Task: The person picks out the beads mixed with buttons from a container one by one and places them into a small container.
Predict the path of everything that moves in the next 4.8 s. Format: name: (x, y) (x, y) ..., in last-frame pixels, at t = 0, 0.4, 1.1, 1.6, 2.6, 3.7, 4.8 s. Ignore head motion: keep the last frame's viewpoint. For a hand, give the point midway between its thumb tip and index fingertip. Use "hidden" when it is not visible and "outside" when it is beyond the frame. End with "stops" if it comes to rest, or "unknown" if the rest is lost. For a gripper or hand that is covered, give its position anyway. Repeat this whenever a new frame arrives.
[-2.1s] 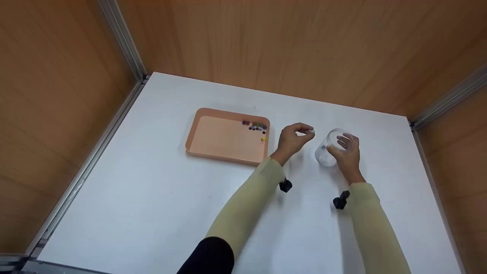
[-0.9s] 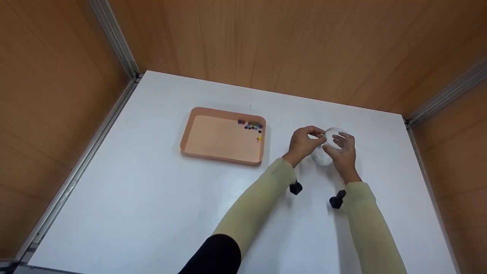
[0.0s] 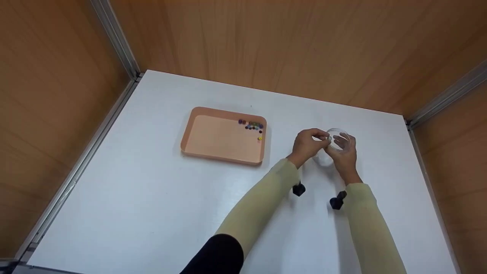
left hand: (326, 139) (325, 139) (313, 134) (300, 129) (287, 126) (266, 119) (244, 115)

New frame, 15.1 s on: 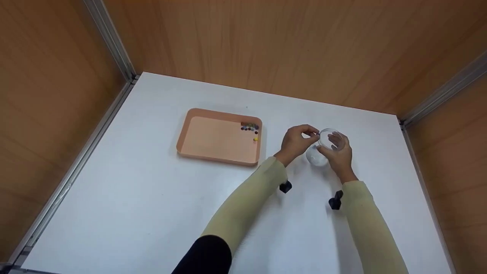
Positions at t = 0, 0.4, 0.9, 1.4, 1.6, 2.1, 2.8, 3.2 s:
left hand: (316, 134) (318, 135) (321, 137) (321, 137) (322, 137) (320, 137) (312, 134) (305, 131)

